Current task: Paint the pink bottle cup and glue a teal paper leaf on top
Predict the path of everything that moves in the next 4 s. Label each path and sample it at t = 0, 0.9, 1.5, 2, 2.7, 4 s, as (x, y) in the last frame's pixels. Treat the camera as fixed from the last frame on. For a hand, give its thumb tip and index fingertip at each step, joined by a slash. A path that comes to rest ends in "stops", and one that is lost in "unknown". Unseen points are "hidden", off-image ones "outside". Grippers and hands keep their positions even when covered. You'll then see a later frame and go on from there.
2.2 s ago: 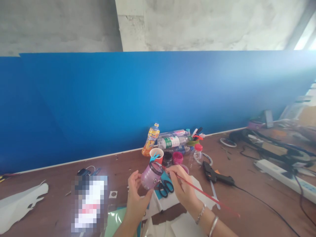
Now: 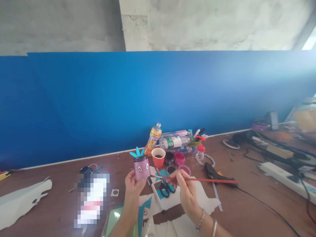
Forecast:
long red paintbrush: (195, 180) (184, 172) (183, 172) (184, 172) (188, 175) (200, 181)
left hand: (142, 176)/(134, 171) (140, 177)/(141, 171) (140, 178)/(141, 171) (140, 177)/(141, 171) (141, 175)/(137, 171) (145, 178)/(128, 171)
right hand: (177, 173)/(171, 179) (173, 168)/(172, 175) (173, 168)/(172, 175) (172, 168)/(171, 176) (171, 170)/(169, 179) (183, 170)/(179, 174)

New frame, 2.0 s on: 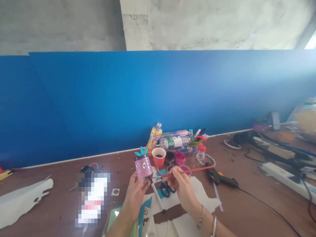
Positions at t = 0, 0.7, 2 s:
long red paintbrush: (184, 172) (188, 175) (200, 180)
left hand: (140, 177)/(141, 170) (141, 174)/(137, 171) (146, 178)/(129, 170)
right hand: (172, 168)/(171, 175) (171, 170)/(169, 179) (183, 170)/(179, 174)

